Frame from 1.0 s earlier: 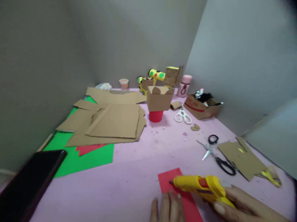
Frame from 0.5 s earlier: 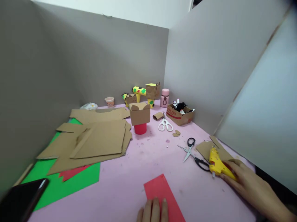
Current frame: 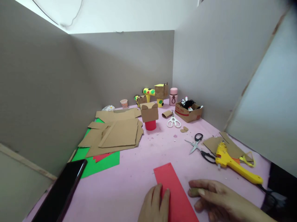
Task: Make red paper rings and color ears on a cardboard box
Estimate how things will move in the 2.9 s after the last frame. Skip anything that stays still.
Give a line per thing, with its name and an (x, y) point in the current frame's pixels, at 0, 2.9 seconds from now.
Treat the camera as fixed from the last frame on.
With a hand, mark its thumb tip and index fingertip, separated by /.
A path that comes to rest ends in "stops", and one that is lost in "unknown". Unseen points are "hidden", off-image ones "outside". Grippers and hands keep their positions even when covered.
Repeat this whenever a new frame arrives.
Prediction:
red paper strip: (175, 196) outside
right hand: (196, 190)/(191, 186) outside/(200, 215)

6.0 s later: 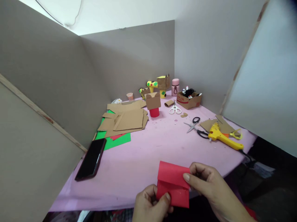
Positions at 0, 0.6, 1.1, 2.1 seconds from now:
right hand: (182, 173)/(192, 184) (180, 176)/(189, 184) (180, 177)/(189, 185) (179, 181)/(186, 185)

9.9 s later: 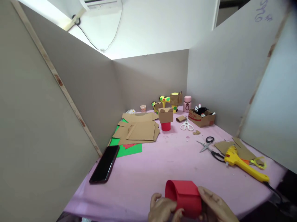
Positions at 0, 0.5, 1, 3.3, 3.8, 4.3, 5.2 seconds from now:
red paper strip: (184, 197) (185, 205) (186, 209) (185, 216) (184, 195) (183, 181) (184, 180)

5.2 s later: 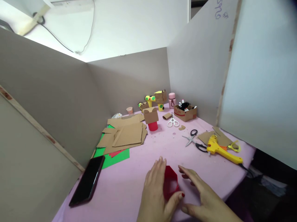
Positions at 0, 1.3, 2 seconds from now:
red paper strip: (170, 183) (178, 195) outside
right hand: (184, 207)/(178, 168) (186, 182)/(178, 184) (189, 205)/(186, 206)

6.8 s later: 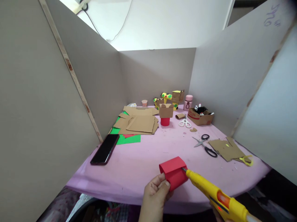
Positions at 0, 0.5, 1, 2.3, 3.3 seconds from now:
red paper strip: (174, 173) (174, 173) hidden (181, 185) (185, 186)

